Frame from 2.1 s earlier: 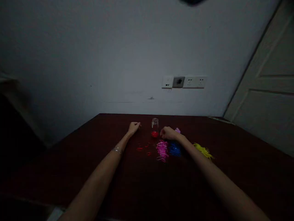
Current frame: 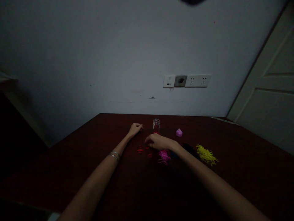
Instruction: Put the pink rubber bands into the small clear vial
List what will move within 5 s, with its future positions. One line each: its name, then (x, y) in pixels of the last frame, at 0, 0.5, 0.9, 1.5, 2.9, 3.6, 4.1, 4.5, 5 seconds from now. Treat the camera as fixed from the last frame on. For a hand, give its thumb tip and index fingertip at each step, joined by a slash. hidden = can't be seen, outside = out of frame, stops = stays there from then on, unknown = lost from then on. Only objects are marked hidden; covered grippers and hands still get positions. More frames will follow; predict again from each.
bunch of red rubber bands: (141, 150) (141, 150) (141, 150) (142, 149) (157, 118) hidden hidden hidden hidden
bunch of red rubber bands: (149, 154) (149, 154) (149, 154) (148, 152) (147, 153) (147, 153) (147, 153) (149, 144) (156, 116)
left hand: (142, 125)/(143, 129) (139, 148)/(144, 146) (139, 152)/(144, 150) (138, 151)/(141, 153) (154, 119)/(155, 121) (151, 113)/(150, 117) (142, 123)/(142, 127) stops
right hand: (151, 145)/(144, 144) (152, 145)/(144, 147) (152, 155)/(145, 149) (152, 154)/(147, 154) (151, 153)/(146, 155) (150, 154)/(147, 155) (151, 154)/(147, 155) (153, 144)/(148, 145) (158, 118)/(156, 118)

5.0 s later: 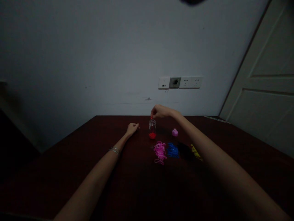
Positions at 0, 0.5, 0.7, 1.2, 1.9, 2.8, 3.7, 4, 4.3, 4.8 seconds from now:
small clear vial: (153, 130) (153, 130) (153, 130) (153, 130) (152, 129) (162, 127) stops
left hand: (139, 124)/(139, 129) (139, 124)/(140, 129) (139, 124)/(140, 129) (139, 124)/(139, 129) (138, 124)/(139, 128) (139, 125)/(140, 129) (149, 133)/(149, 134) (160, 147)/(160, 144) (158, 146)/(160, 145) (156, 142)/(159, 144)
right hand: (155, 119)/(152, 119) (155, 119)/(152, 119) (155, 118)/(152, 118) (156, 120)/(154, 120) (155, 131)/(154, 118) (161, 134)/(160, 128) (169, 134)/(166, 124) (176, 130)/(171, 125) stops

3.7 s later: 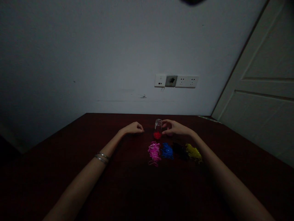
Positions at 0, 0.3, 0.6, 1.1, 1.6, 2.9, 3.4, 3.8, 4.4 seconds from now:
bunch of pink rubber bands: hidden (155, 145) (154, 144) (153, 142) (151, 122) (159, 122) (157, 134) stops
left hand: (143, 132)/(143, 133) (154, 148)/(154, 144) (152, 146)/(154, 145) (150, 143)/(153, 144) (150, 123)/(150, 124) (157, 121)/(159, 123) (157, 121)/(159, 122) unknown
right hand: (164, 134)/(160, 124) (171, 130)/(166, 125) (169, 131)/(164, 126) (170, 130)/(165, 127) (170, 129)/(165, 126) (169, 129)/(164, 126) (168, 129)/(163, 125) (168, 138)/(165, 139) (169, 141)/(165, 142)

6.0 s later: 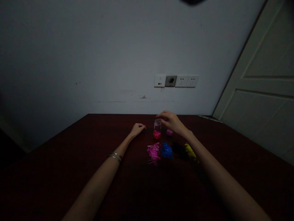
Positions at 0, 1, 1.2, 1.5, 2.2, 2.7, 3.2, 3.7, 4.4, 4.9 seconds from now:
bunch of pink rubber bands: (153, 149) (151, 150) (152, 149) (152, 144) (162, 115) (158, 119) (157, 121) (157, 133) stops
left hand: (145, 126)/(146, 129) (145, 126)/(146, 129) (146, 126)/(146, 129) (145, 124)/(147, 124) (160, 129)/(162, 128) (159, 130)/(162, 128) (159, 130)/(161, 128) (158, 132)/(159, 128) (152, 154)/(155, 149) (149, 149)/(151, 149)
right hand: (161, 120)/(156, 118) (158, 154)/(153, 152) (157, 150)/(152, 150) (156, 145)/(152, 144) (161, 115)/(161, 115) (159, 119)/(158, 119) (158, 120)/(158, 121) (161, 117)/(160, 118) (164, 118)/(163, 117) (165, 118)/(164, 118)

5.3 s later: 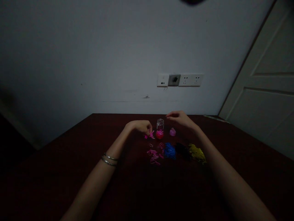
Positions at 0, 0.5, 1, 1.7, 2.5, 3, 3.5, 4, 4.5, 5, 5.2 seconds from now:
bunch of pink rubber bands: (150, 134) (154, 118) (160, 120) (160, 122) (159, 131) (159, 131) (159, 131) hidden hidden hidden hidden
left hand: (148, 136)/(150, 137) (153, 119)/(154, 120) (157, 120)/(159, 121) (160, 118)/(162, 121) (161, 117)/(165, 117) (161, 115)/(164, 114) (148, 129)/(150, 130) (150, 144)/(153, 143) (154, 162)/(157, 150) (151, 154)/(154, 153) (150, 153)/(152, 154)
right hand: (168, 118)/(166, 118) (168, 124)/(164, 120) (167, 130)/(160, 124) (163, 130)/(158, 126) (161, 130)/(158, 126) (161, 129)/(158, 126) (172, 130)/(169, 128) (166, 143)/(159, 142) (163, 146)/(154, 145) (161, 153)/(155, 152) (161, 151)/(156, 153)

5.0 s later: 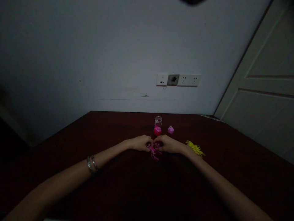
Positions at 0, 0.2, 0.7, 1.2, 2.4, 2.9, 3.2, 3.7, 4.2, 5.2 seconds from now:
bunch of pink rubber bands: (152, 149) (152, 148) (153, 118) (158, 116) (157, 128) hidden hidden hidden hidden hidden
left hand: (149, 150)/(152, 150) (148, 150)/(150, 151) (150, 119)/(151, 119) (157, 117)/(157, 117) (149, 130)/(146, 130) (144, 148)/(142, 144) (142, 146)/(141, 145) (149, 148)/(148, 146) (151, 153)/(151, 154) (147, 140)/(152, 141)
right hand: (159, 149)/(154, 149) (159, 148)/(154, 149) (157, 148)/(153, 150) (156, 148)/(153, 150) (163, 141)/(158, 142) (164, 149)/(157, 146) (163, 146)/(157, 147) (161, 145)/(156, 144) (161, 144)/(155, 145) (159, 152)/(153, 143)

